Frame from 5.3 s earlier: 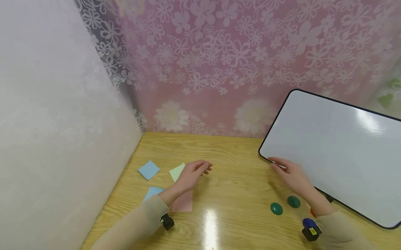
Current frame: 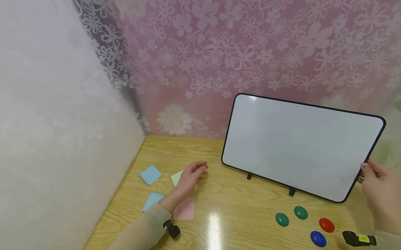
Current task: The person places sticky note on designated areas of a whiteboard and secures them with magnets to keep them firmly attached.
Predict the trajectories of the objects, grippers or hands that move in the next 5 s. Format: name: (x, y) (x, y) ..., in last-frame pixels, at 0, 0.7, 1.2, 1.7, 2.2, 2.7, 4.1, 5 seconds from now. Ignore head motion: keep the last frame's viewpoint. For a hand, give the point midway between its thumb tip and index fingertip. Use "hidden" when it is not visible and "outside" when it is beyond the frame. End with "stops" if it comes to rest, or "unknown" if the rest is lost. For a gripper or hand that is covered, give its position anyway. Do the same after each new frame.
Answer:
black-framed whiteboard: (300, 147) (284, 144) (271, 143) (261, 142) (256, 140) stops
left hand: (210, 164) (207, 154) (208, 145) (204, 145) (201, 143) (201, 144) (190, 159) (168, 167)
right hand: (373, 162) (350, 155) (333, 148) (322, 143) (317, 141) (317, 139) (311, 161) (308, 178)

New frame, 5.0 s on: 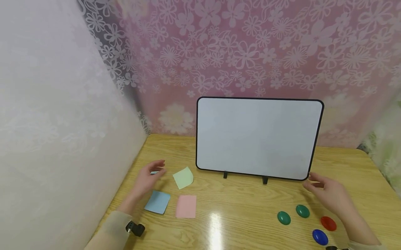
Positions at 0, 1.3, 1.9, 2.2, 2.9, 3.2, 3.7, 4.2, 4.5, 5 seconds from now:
left hand: (170, 165) (155, 168) (156, 170) stops
right hand: (310, 177) (282, 209) (284, 220) stops

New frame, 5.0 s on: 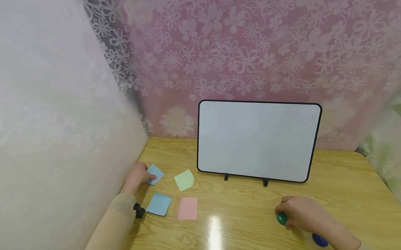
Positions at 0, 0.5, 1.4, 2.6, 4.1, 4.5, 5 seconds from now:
blue sticky note: (154, 174) (154, 174) (153, 175) (153, 173) (167, 163) (174, 162) (181, 159)
round green magnet: (283, 218) (283, 219) (282, 216) (278, 213) (275, 198) (273, 195) (270, 191)
left hand: (156, 175) (155, 176) (153, 174) (151, 173) (166, 162) (172, 161) (181, 159)
right hand: (285, 222) (285, 221) (283, 219) (280, 214) (275, 199) (274, 196) (271, 192)

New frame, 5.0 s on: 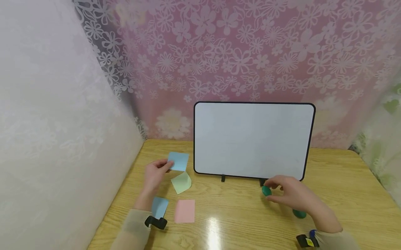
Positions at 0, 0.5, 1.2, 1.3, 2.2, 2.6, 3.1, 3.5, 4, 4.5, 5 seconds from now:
blue sticky note: (178, 161) (186, 158) (201, 153) (203, 153) (211, 147) (214, 146) (217, 143) (220, 135) (220, 128) (218, 125) (218, 120)
round green magnet: (267, 191) (264, 185) (255, 175) (254, 174) (247, 160) (243, 152) (238, 142) (234, 134) (230, 126) (224, 123) (221, 116)
left hand: (177, 161) (185, 159) (200, 155) (201, 154) (210, 148) (213, 147) (217, 144) (219, 137) (219, 129) (217, 126) (216, 121)
right hand: (268, 192) (266, 186) (258, 177) (257, 176) (250, 162) (245, 154) (241, 144) (237, 135) (234, 127) (228, 124) (226, 117)

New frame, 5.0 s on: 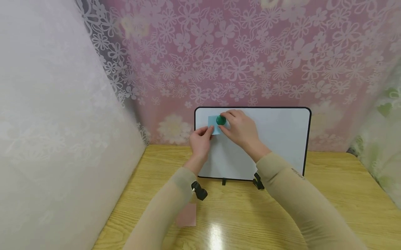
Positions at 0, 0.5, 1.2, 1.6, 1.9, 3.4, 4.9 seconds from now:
round green magnet: (221, 120) (219, 118) (216, 115) (215, 116) stops
left hand: (216, 126) (214, 124) (213, 124) (213, 124) (213, 124) (212, 124) (213, 148)
right hand: (225, 121) (223, 118) (220, 116) (219, 116) (218, 116) (218, 114) (227, 139)

